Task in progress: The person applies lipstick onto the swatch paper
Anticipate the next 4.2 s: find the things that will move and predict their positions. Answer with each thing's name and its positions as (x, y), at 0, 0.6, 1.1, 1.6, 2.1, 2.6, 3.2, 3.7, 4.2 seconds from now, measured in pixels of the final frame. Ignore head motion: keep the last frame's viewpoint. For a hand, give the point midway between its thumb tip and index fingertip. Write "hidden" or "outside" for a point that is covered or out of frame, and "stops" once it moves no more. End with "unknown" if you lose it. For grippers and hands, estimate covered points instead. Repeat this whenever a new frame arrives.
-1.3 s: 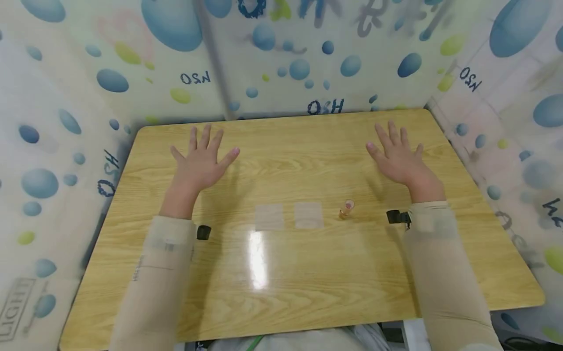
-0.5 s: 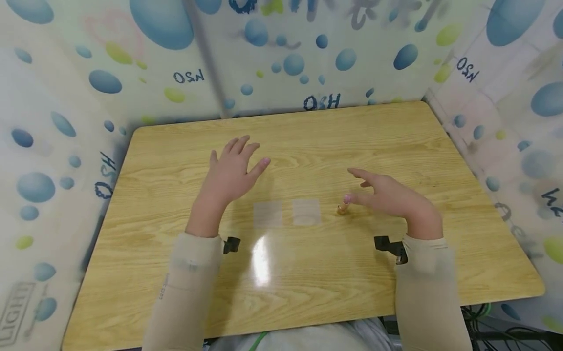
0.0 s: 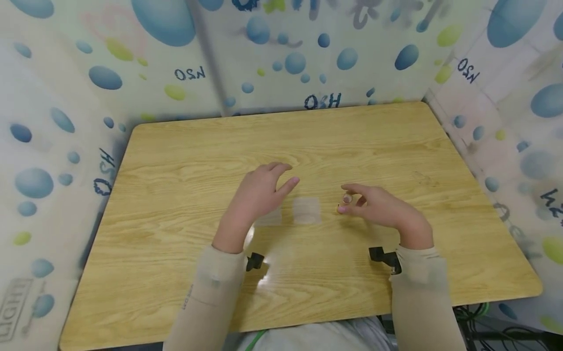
red lipstick in metallic tube: (344, 205) (343, 206) (343, 206) (329, 196) (314, 194) (308, 192) (305, 185) stops
clear lipstick cap: (347, 200) (347, 202) (347, 202) (333, 191) (303, 192) (294, 190) (290, 185) (287, 186) (283, 185)
left hand: (290, 174) (291, 184) (296, 195) (311, 200) (302, 190) (291, 192) (294, 186) (292, 186) (289, 186)
right hand: (335, 198) (335, 210) (335, 212) (321, 201) (301, 201) (298, 198) (296, 191) stops

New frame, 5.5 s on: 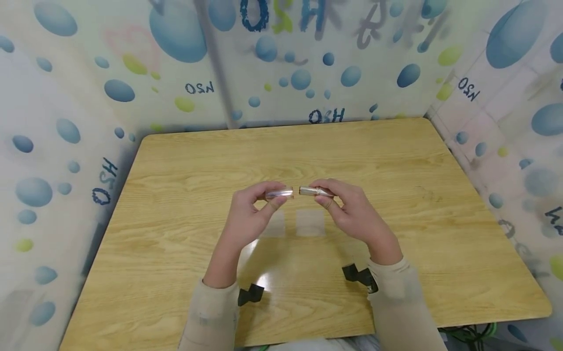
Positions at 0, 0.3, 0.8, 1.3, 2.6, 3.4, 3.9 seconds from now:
clear lipstick cap: (279, 194) (277, 193) (270, 193) (263, 192) (237, 199) (216, 213) (219, 219)
left hand: (282, 193) (279, 193) (273, 193) (265, 192) (239, 199) (219, 211) (223, 218)

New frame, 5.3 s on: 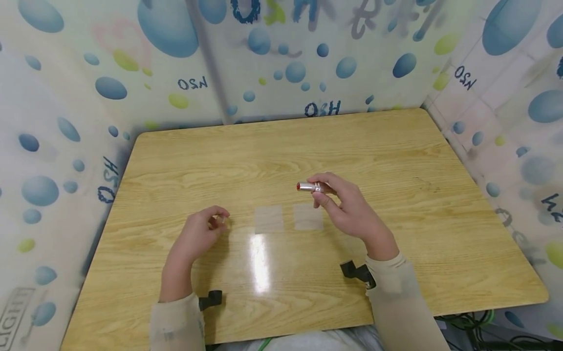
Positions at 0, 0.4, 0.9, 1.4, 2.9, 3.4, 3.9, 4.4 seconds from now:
red lipstick in metallic tube: (313, 187) (313, 187) (313, 187) (312, 188) (298, 189) stops
left hand: (222, 223) (223, 222) (223, 214) (227, 206) (286, 186) (291, 188) (292, 186) unknown
right hand: (305, 191) (305, 191) (304, 192) (304, 193) (292, 195) (290, 201) (290, 203) (295, 203)

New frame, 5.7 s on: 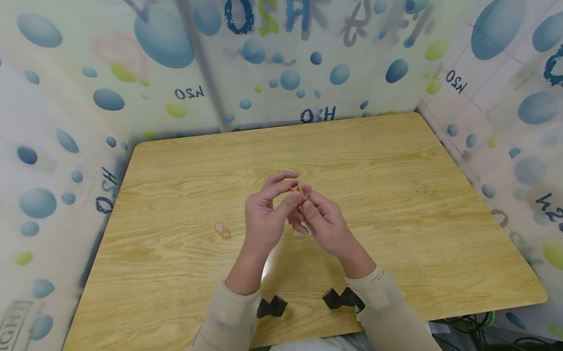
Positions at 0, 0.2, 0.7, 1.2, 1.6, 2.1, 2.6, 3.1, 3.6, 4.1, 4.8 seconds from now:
red lipstick in metallic tube: (298, 195) (298, 196) (298, 200) (296, 193) (298, 194) (297, 193) (296, 192) (295, 192) (296, 191) (298, 190) (302, 184)
right hand: (292, 206) (296, 213) (295, 211) (292, 199) (294, 201) (295, 201) (294, 202) (293, 203) (294, 202) (296, 200) (302, 197)

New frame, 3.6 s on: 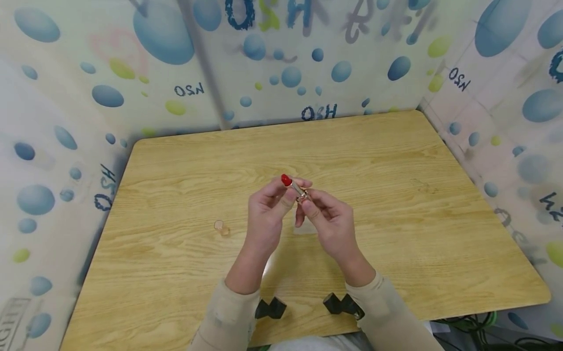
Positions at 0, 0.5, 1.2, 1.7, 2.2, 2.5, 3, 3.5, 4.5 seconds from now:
red lipstick in metallic tube: (297, 189) (299, 188) (304, 182) (308, 182) (309, 182) (314, 179) (316, 180) (316, 181) (323, 197)
left hand: (294, 188) (296, 186) (290, 187) (289, 190) (290, 196) (286, 205) (291, 218) stops
right hand: (295, 200) (297, 199) (303, 195) (307, 193) (309, 192) (314, 189) (315, 189) (317, 188) (319, 199)

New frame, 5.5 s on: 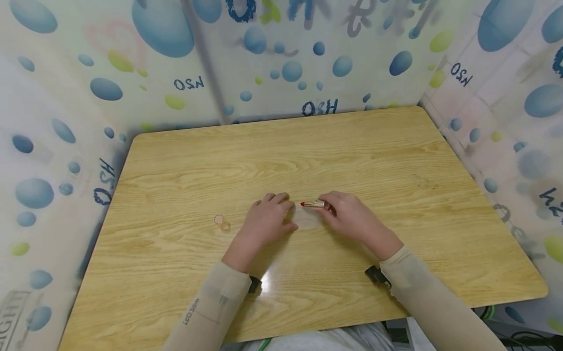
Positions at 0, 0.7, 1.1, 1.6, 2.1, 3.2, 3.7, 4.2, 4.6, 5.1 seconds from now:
red lipstick in metallic tube: (317, 205) (320, 207) (318, 206) (317, 205) (317, 206) (316, 218) (315, 221) (318, 218) (324, 200) (321, 196)
right hand: (313, 207) (318, 209) (315, 207) (315, 206) (313, 207) (314, 220) (313, 224) (315, 220) (320, 205) (317, 200)

